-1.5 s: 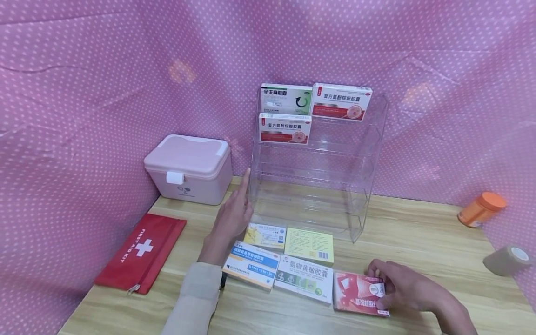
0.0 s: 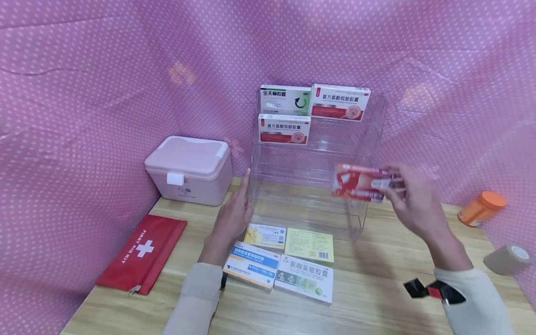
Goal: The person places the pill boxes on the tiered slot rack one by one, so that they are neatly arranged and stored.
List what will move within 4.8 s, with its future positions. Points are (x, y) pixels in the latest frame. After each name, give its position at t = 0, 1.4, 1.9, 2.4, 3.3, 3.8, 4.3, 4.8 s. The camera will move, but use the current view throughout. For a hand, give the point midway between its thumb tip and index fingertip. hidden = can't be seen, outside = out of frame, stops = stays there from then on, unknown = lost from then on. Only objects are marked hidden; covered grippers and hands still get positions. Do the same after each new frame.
red pill box: (362, 183) (333, 134) stops
right hand: (376, 179) (345, 126) (351, 125) (365, 166) (344, 247) (326, 257) (326, 255) (327, 249)

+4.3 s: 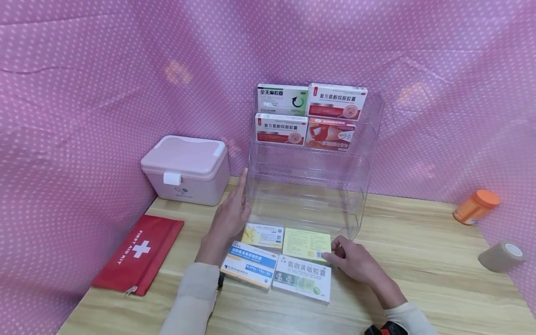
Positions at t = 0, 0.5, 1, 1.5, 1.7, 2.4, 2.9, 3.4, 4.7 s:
yellow-green pill box: (307, 245) (311, 249) (314, 251) (315, 251) (314, 245) (328, 176) (324, 153) (314, 157) (277, 158)
right hand: (323, 254) (324, 248) (328, 252) (328, 246) (329, 238) (348, 178) (342, 154) (328, 156) (305, 165)

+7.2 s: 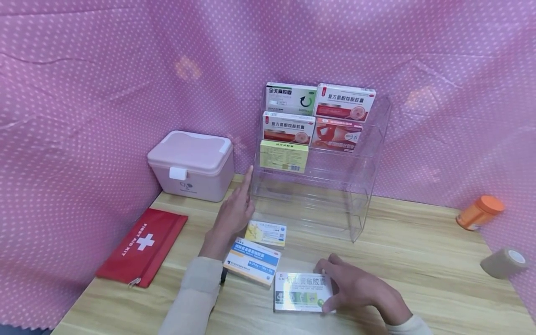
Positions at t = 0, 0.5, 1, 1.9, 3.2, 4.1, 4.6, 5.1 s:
white pill box with green pictures: (304, 292) (303, 290) (308, 266) (335, 169) (331, 163) stops
right hand: (315, 295) (314, 287) (320, 255) (355, 168) (349, 159) (345, 168) (311, 206) (291, 236)

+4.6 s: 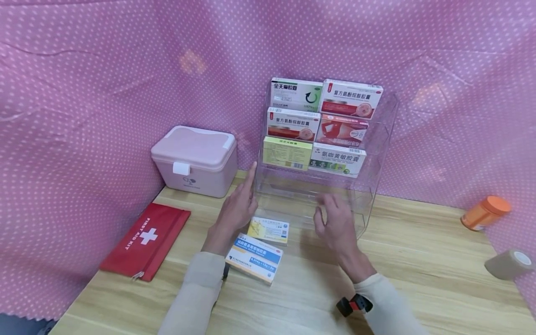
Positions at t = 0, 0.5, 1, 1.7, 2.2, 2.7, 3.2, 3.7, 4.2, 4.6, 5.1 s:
blue and white pill box: (254, 259) (254, 259) (254, 259) (254, 258) (264, 261) (275, 263) (280, 268) (290, 245) (313, 183) (320, 174) (301, 180)
right hand: (315, 203) (293, 233) (276, 249) (267, 257) (278, 261) (291, 262) (294, 262) (306, 235) (331, 182) (336, 170) (316, 175)

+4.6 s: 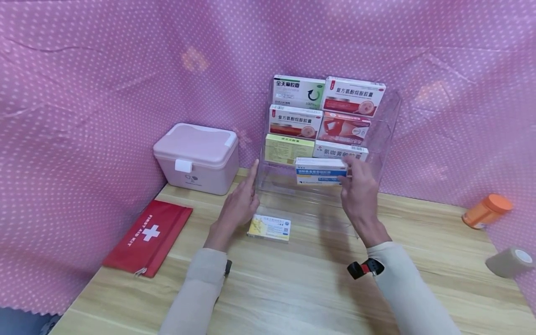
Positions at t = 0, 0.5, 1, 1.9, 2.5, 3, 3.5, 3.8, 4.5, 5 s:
blue and white pill box: (322, 171) (302, 177) (285, 177) stops
small white and yellow pill box: (270, 227) (270, 227) (270, 227) (270, 227) (270, 227) (270, 227) (270, 228) (270, 228) (291, 241) (301, 243)
right hand: (338, 168) (318, 172) (302, 174) (299, 195) (283, 228) (284, 232) (286, 230) (284, 232) (305, 238) (312, 245)

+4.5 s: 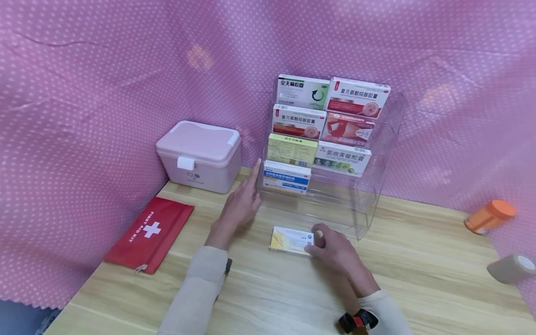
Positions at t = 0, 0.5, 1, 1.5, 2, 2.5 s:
small white and yellow pill box: (291, 241) (301, 243) (303, 241) (330, 201) (336, 184) (328, 188)
right hand: (305, 239) (313, 246) (316, 237) (344, 202) (353, 184) (344, 187)

